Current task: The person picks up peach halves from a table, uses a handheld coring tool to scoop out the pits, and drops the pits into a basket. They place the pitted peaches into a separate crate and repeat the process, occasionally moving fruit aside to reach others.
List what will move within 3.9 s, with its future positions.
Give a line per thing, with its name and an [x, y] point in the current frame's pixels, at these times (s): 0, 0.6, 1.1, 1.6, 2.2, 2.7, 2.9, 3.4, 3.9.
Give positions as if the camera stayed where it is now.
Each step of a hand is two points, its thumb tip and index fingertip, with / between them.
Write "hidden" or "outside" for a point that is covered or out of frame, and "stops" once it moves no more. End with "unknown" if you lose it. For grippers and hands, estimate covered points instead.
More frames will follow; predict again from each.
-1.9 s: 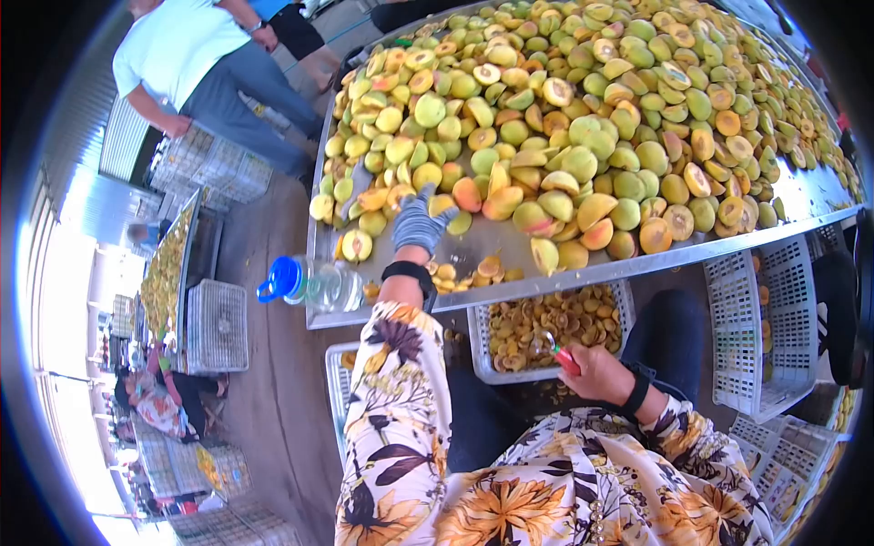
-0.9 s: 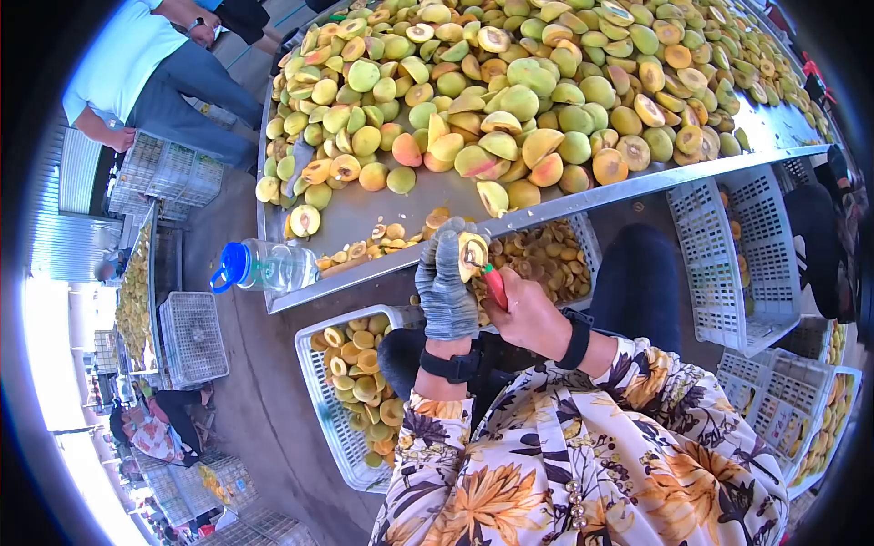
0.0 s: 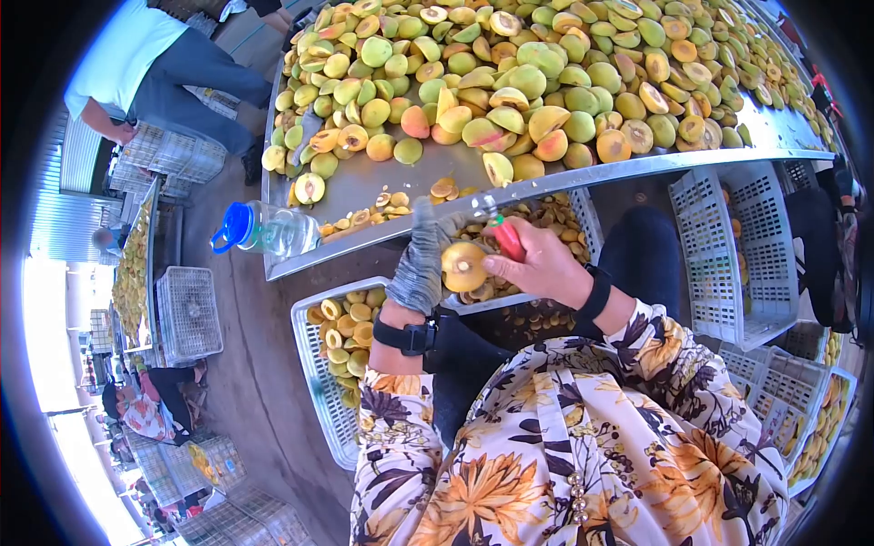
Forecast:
red-handled coring tool: [504, 235] [492, 250] [494, 279] [490, 300] [502, 249] [504, 271] [503, 256] [497, 272] [508, 274]
yellow peach half: [463, 266] [447, 242] [477, 245] [452, 254] [478, 263] [459, 259] [472, 261] [482, 256] [476, 253]
left hand: [414, 200]/[477, 216] [398, 227]/[432, 211] [442, 223]/[468, 216] [428, 219]/[468, 224] [463, 242]/[481, 244] [424, 224]/[458, 223] [445, 231]/[464, 227] [469, 229]/[467, 220] [439, 222]/[476, 222]
right hand: [486, 262]/[497, 237] [477, 267]/[490, 256] [492, 296]/[497, 283] [488, 312]/[489, 295] [490, 272]/[499, 252] [498, 292]/[501, 272] [492, 273]/[498, 243] [486, 305]/[487, 282] [501, 291]/[510, 279]

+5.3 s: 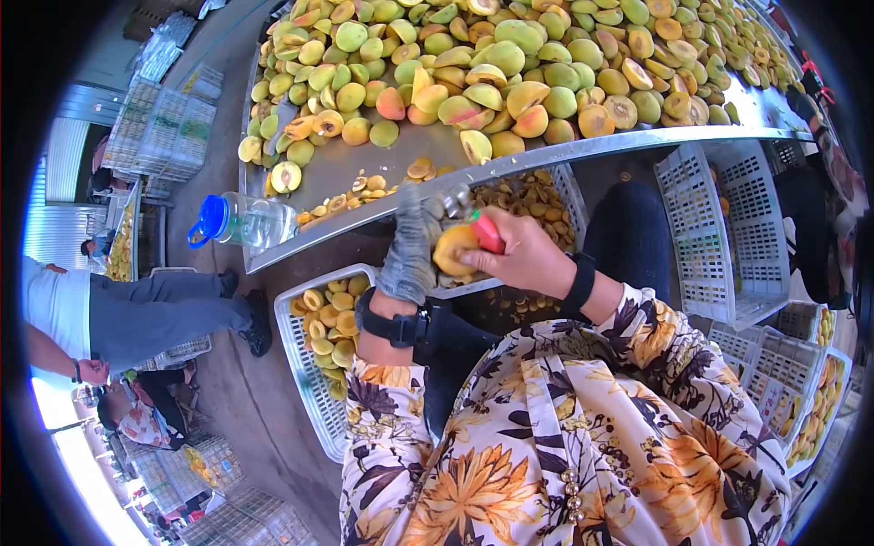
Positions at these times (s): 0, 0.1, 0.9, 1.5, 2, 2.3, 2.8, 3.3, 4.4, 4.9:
red-handled coring tool: [483, 229] [503, 201] [485, 262] [484, 261] [486, 273] [483, 271] [493, 261] [490, 265] stops
yellow peach half: [456, 248] [465, 216] [467, 228] [457, 232] [464, 241] [458, 247] [472, 232] [460, 244] [467, 253] [469, 249]
left hand: [406, 186]/[471, 196] [404, 196]/[464, 185] [424, 208]/[454, 197] [411, 197]/[460, 202] [427, 201]/[464, 210] [436, 198]/[459, 209] [424, 207]/[466, 204] [426, 194]/[467, 213] [444, 206]/[473, 219] [440, 211]/[472, 215]
right hand: [462, 260]/[476, 230] [462, 231]/[476, 223] [482, 282]/[489, 267] [485, 281]/[487, 265] [489, 293]/[490, 275] [492, 290]/[491, 274] [493, 281]/[494, 263] [503, 286]/[501, 266] [505, 304]/[500, 295] [511, 286]/[505, 269]

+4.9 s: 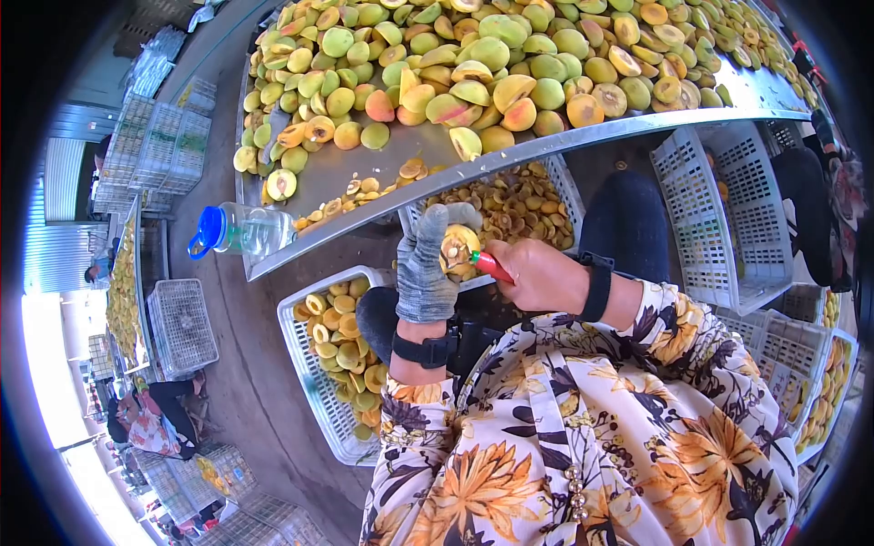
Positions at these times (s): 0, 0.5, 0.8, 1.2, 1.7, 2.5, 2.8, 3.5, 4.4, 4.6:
red-handled coring tool: [488, 263] [481, 268] [479, 272] [469, 283] [484, 247] [512, 251] [512, 259] [723, 326] [478, 183] [487, 182]
yellow peach half: [459, 246] [451, 249] [456, 246] [454, 244] [424, 237] hidden hidden hidden hidden hidden
left hand: [427, 209]/[461, 212] [411, 207]/[454, 213] [428, 206]/[450, 215] [431, 202]/[437, 205] [386, 208]/[426, 211] [357, 274]/[349, 269] [383, 172]/[366, 162] [341, 22]/[325, 20] [364, 85]/[393, 78] [415, 89]/[428, 96]
right hand: [504, 280]/[498, 264] [487, 291]/[485, 278] [485, 301]/[485, 291] [474, 317]/[470, 313] [483, 297]/[471, 288] [519, 258]/[521, 251] [518, 267]/[520, 261] [703, 337]/[703, 323] [448, 224]/[458, 198] [455, 220]/[467, 214]

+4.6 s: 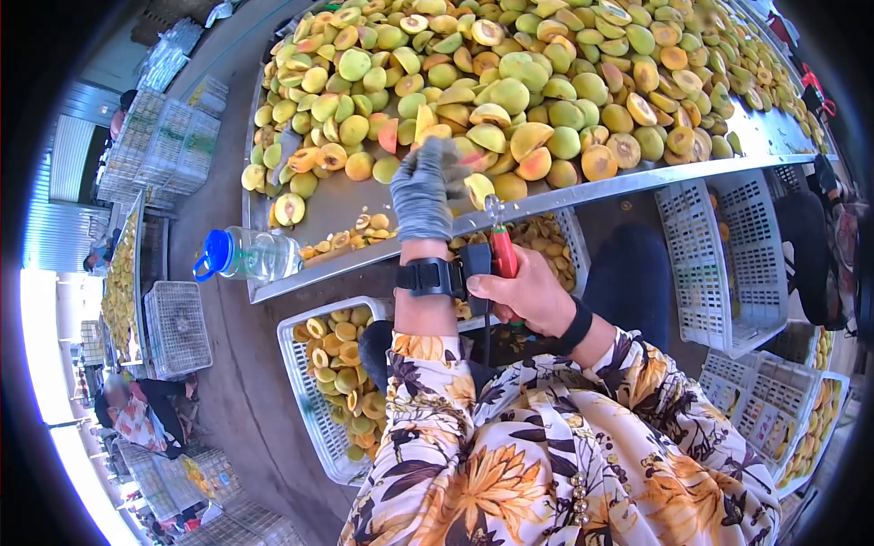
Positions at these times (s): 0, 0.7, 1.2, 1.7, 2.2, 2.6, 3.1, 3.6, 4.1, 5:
red-handled coring tool: [503, 247] [567, 206] [522, 207] [578, 187] [582, 228] [499, 270] [508, 282] [494, 288] [494, 317] [497, 317]
green-skinned peach half: [385, 169] [385, 169] [385, 169] [385, 169] [402, 201] [423, 243] [477, 302] [448, 285] [465, 297] [477, 293]
left hand: [436, 138]/[448, 145] [544, 325]/[547, 281] [582, 317]/[581, 316] [468, 248]/[453, 227] [403, 177]/[388, 158] [386, 226]/[419, 215] [426, 254]/[473, 244] [393, 265]/[447, 257] [405, 256]/[471, 264] [449, 234]/[491, 269]
right hand: [469, 285]/[480, 276] [566, 171]/[539, 177] [519, 217]/[525, 205] [549, 199]/[548, 204] [558, 244]/[563, 234] [492, 288]/[497, 257] [488, 306]/[498, 276] [476, 309]/[486, 306] [501, 338]/[501, 318] [502, 334]/[503, 323]

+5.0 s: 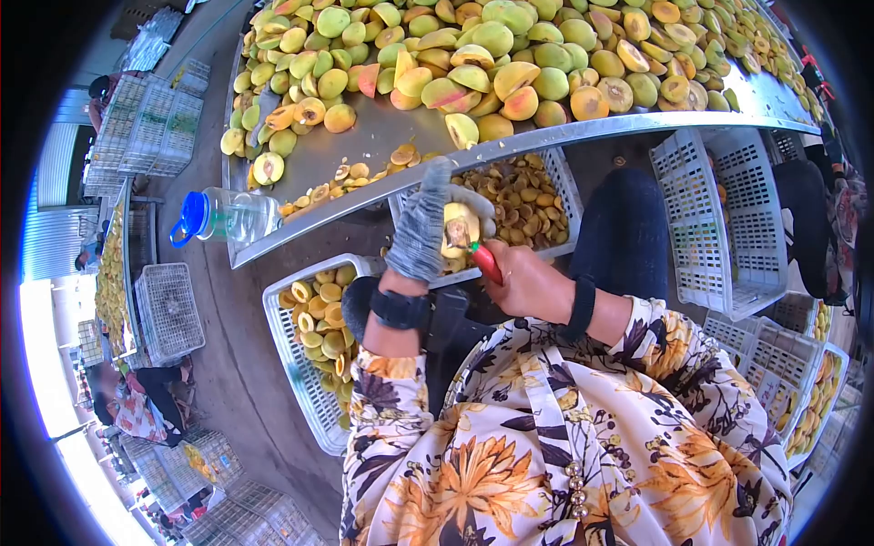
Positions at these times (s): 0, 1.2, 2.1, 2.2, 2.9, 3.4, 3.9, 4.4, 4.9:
red-handled coring tool: [483, 259] [492, 235] [517, 216] [493, 188] [480, 224] [498, 249] [484, 267] [483, 264] [475, 264]
green-skinned peach half: [459, 228] [399, 222] hidden hidden hidden hidden hidden hidden hidden
orange-yellow blushed peach half: [340, 117] [340, 117] [350, 123] [366, 147] [430, 231] [466, 226] [462, 240] [466, 232] [460, 233]
left hand: [426, 164]/[474, 203] [369, 200]/[396, 194] [367, 123]/[357, 112] [341, 124]/[371, 129] [390, 204]/[426, 203] [436, 206]/[451, 191] [448, 196]/[470, 202] [445, 194]/[451, 187] [444, 196]/[453, 195]
right hand: [490, 277]/[491, 266] [494, 272]/[478, 267] [515, 236]/[518, 218] [483, 214]/[486, 181] [467, 248]/[475, 221] [492, 274]/[507, 256] [490, 286]/[493, 270] [487, 285]/[487, 270] [475, 292]/[477, 277]

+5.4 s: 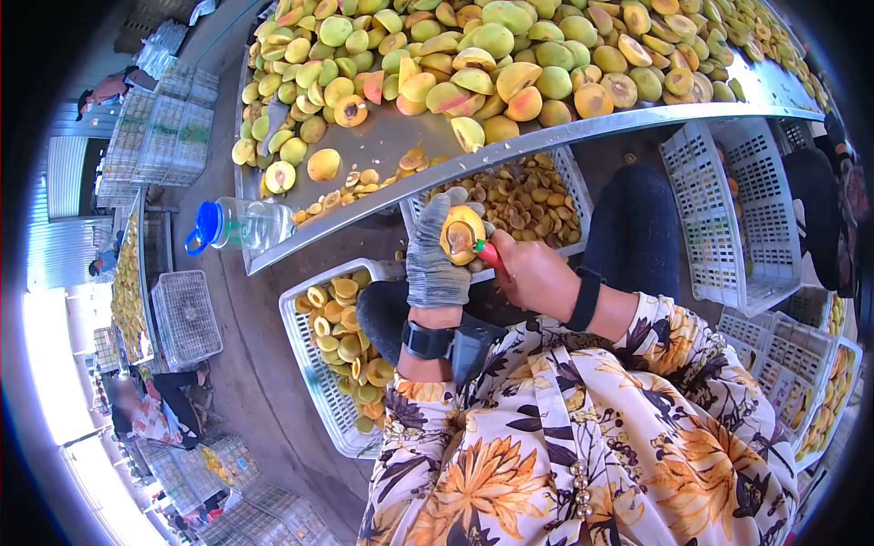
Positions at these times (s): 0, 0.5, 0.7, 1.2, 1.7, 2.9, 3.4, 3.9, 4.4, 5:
red-handled coring tool: [488, 254] [494, 249] [495, 246] [488, 269] [482, 272] [517, 237] [519, 233] [454, 230] [470, 237] [491, 236]
orange-yellow blushed peach half: [462, 235] [465, 224] [472, 221] [471, 241] [468, 243] [358, 290] hidden hidden hidden hidden
orange-yellow peach half: [324, 164] [324, 164] [324, 164] [324, 164] [324, 164] [324, 164] [324, 161] [348, 183] [435, 205] [459, 200]
left hand: [440, 207]/[459, 196] [440, 205]/[441, 189] [452, 206]/[453, 189] [463, 212]/[477, 210] [457, 215]/[475, 217] [353, 275]/[346, 267] [331, 160]/[309, 143] [307, 180]/[345, 159] [404, 198]/[412, 175] [426, 194]/[433, 169]
right hand: [503, 271]/[501, 250] [509, 265]/[510, 251] [509, 264]/[510, 250] [499, 292]/[495, 284] [487, 290]/[483, 282] [528, 253]/[521, 240] [517, 261]/[513, 214] [458, 240]/[453, 214] [475, 261]/[479, 238] [494, 259]/[497, 232]

